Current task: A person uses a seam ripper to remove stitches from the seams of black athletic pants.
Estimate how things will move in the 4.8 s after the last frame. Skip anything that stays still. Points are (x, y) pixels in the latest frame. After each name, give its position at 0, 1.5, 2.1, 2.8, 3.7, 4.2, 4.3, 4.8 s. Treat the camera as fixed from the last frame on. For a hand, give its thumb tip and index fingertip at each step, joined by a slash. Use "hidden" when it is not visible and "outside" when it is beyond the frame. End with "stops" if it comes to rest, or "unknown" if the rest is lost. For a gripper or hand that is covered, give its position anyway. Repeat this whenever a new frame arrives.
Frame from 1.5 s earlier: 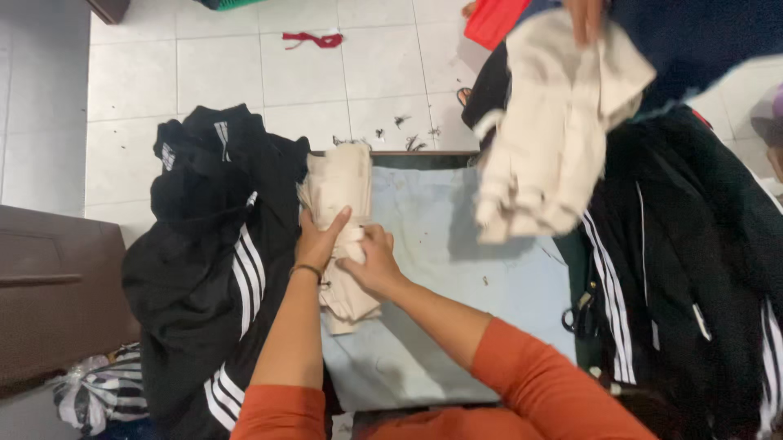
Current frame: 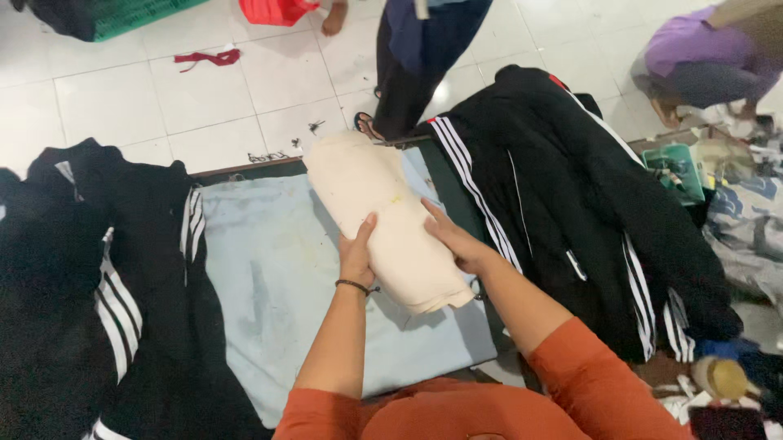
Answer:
folded cream fabric bundle: (387, 221) (411, 209) (431, 205) (483, 105) hidden hidden hidden hidden
left hand: (376, 207)/(361, 212) (410, 212)/(401, 191) (372, 263)/(370, 251) (365, 367)/(346, 335) (307, 367)/(301, 354) (295, 385)/(294, 372) stops
right hand: (423, 217)/(424, 201) (415, 215)/(430, 195) (438, 209)/(452, 188) (509, 99)/(502, 102) (487, 223)/(486, 220) (477, 300)/(478, 287) (460, 299)/(467, 280) (508, 302)/(509, 302)

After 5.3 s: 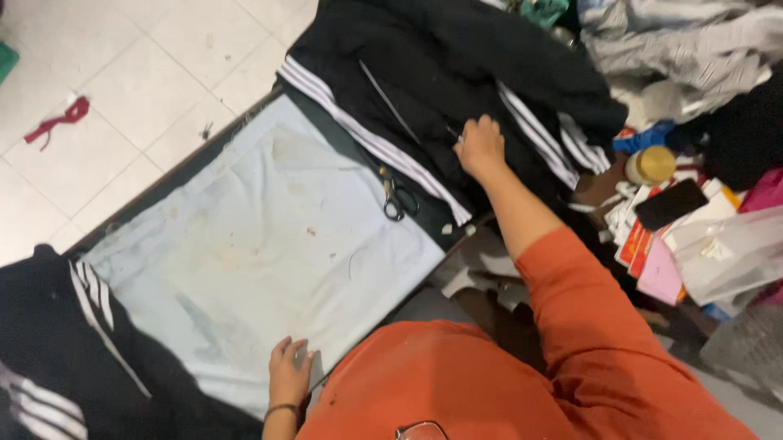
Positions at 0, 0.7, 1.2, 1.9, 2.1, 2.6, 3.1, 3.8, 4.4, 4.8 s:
black athletic pants with white stripes and red patch: (520, 73) (495, 56) (232, 208) (236, 250) (232, 253) (232, 261) (202, 261) (242, 263) (226, 272) (230, 262)
small metal seam ripper: (456, 136) (492, 133) (352, 259) (305, 301) (309, 316) hidden hidden (345, 237) (301, 313) (313, 281)
left hand: (311, 352)/(305, 340) (379, 243)/(368, 214) (277, 297)/(245, 275) (279, 313)/(268, 291) (197, 328)/(168, 331) (221, 374)/(177, 370) (241, 338)/(232, 322) (285, 338)/(272, 300) (304, 330)/(295, 307) (301, 312)/(293, 301)
right hand: (455, 145)/(468, 135) (465, 122)/(468, 127) (318, 282)/(328, 221) (288, 312)/(276, 290) (294, 342)/(294, 303) (307, 329)/(302, 314) (213, 348)/(197, 329) (331, 241)/(328, 234) (286, 321)/(283, 309) (293, 290)/(303, 290)

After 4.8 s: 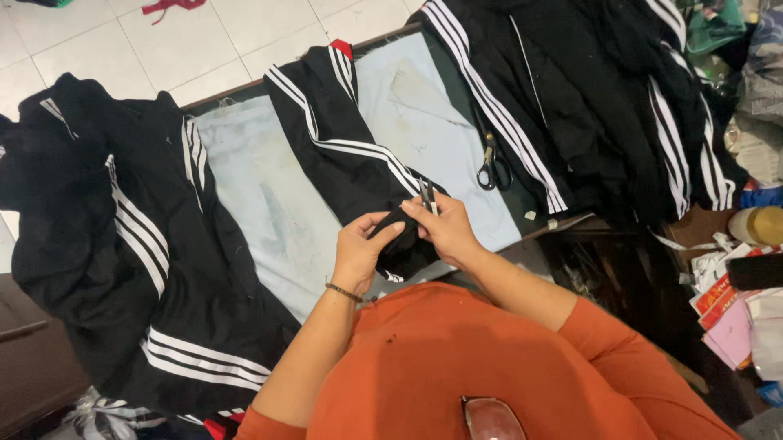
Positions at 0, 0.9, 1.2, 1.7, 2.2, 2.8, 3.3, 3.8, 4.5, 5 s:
small metal seam ripper: (428, 198) (429, 212) (429, 216) (424, 214) (419, 212) (430, 175) (410, 208) (411, 210) (411, 214) (416, 214)
left hand: (402, 225)/(393, 214) (395, 218)/(388, 208) (396, 222)/(389, 210) (400, 225)/(393, 212) (402, 230)/(398, 216) (385, 225)/(379, 205) (391, 225)/(385, 207) (384, 221)/(380, 211) (390, 224)/(386, 211) (390, 223)/(385, 212)
right hand: (405, 201)/(410, 206) (414, 214)/(424, 216) (416, 216)/(426, 213) (411, 213)/(422, 215) (396, 222)/(400, 212) (410, 170)/(418, 164) (402, 217)/(406, 210) (419, 207)/(408, 194) (404, 217)/(406, 210) (397, 222)/(404, 216)

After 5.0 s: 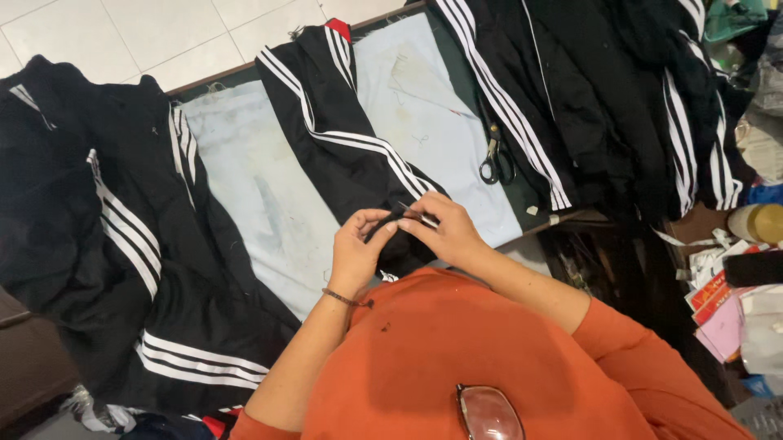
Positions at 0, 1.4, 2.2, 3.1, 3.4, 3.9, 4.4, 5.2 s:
small metal seam ripper: (420, 216) (426, 220) (437, 213) (430, 221) (435, 222) (441, 223) (439, 236) (436, 210)
left hand: (392, 224)/(387, 212) (393, 227)/(389, 214) (397, 228)/(393, 214) (403, 227)/(399, 213) (399, 228)/(395, 214) (408, 236)/(406, 223) (416, 244)/(407, 229) (389, 232)/(377, 210)
right hand: (400, 224)/(407, 217) (420, 226)/(413, 210) (419, 209)/(419, 210) (416, 225)/(419, 213) (423, 212)/(422, 212) (422, 232)/(425, 227) (422, 240)/(425, 233) (420, 214)/(422, 229)

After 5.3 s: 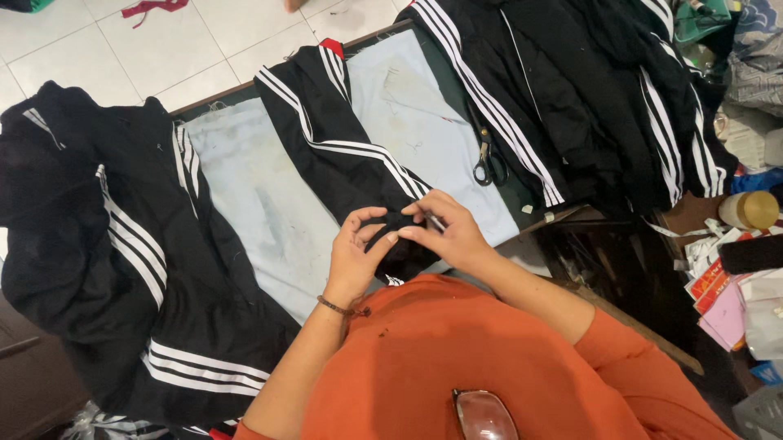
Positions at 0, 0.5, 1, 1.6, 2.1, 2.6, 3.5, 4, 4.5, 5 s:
small metal seam ripper: (434, 221) (419, 217) (417, 235) (426, 241) (431, 224) (445, 211) (421, 227) (408, 221) (420, 235) (419, 235)
left hand: (392, 233)/(378, 209) (398, 236)/(394, 216) (381, 230)/(386, 226) (393, 236)/(397, 238) (384, 252)/(370, 223) (378, 254)/(375, 233) (390, 246)/(393, 238) (385, 240)/(390, 230) (385, 246)/(388, 237) (392, 249)/(395, 240)
right hand: (399, 233)/(404, 211) (400, 223)/(402, 221) (407, 240)/(405, 226) (406, 251)/(412, 240) (413, 233)/(413, 231) (427, 220)/(429, 216) (398, 239)/(396, 225) (418, 225)/(401, 211) (403, 238)/(401, 235) (400, 247)/(398, 224)

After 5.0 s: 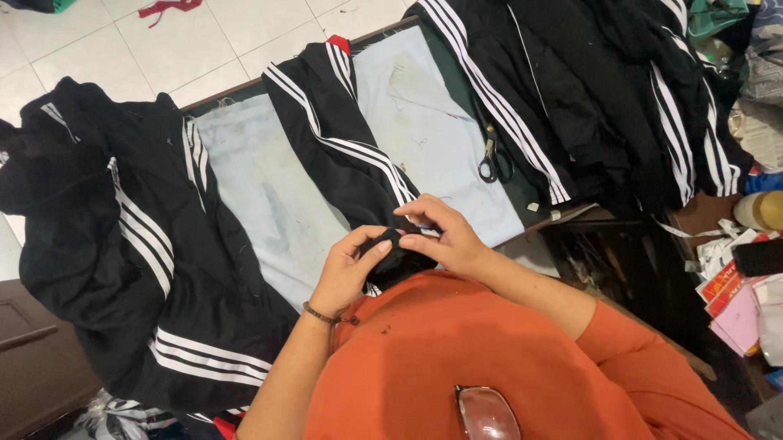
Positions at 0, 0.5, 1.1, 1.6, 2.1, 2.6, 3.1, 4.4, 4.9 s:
small metal seam ripper: (420, 229) (421, 232) (404, 240) (401, 240) (413, 224) (403, 281) (390, 249) (480, 177) (388, 241)
left hand: (393, 243)/(396, 233) (401, 247)/(393, 246) (386, 251)/(389, 245) (369, 239)/(375, 242) (363, 233)/(368, 232) (352, 241)/(353, 222) (362, 236)/(354, 217) (348, 233)/(333, 216) (361, 230)/(344, 210)
right hand: (400, 240)/(399, 217) (402, 237)/(406, 239) (394, 244)/(397, 245) (388, 250)/(389, 238) (402, 241)/(391, 208) (402, 261)/(389, 256) (381, 246)/(377, 238) (461, 172)/(460, 182) (379, 238)/(374, 234)

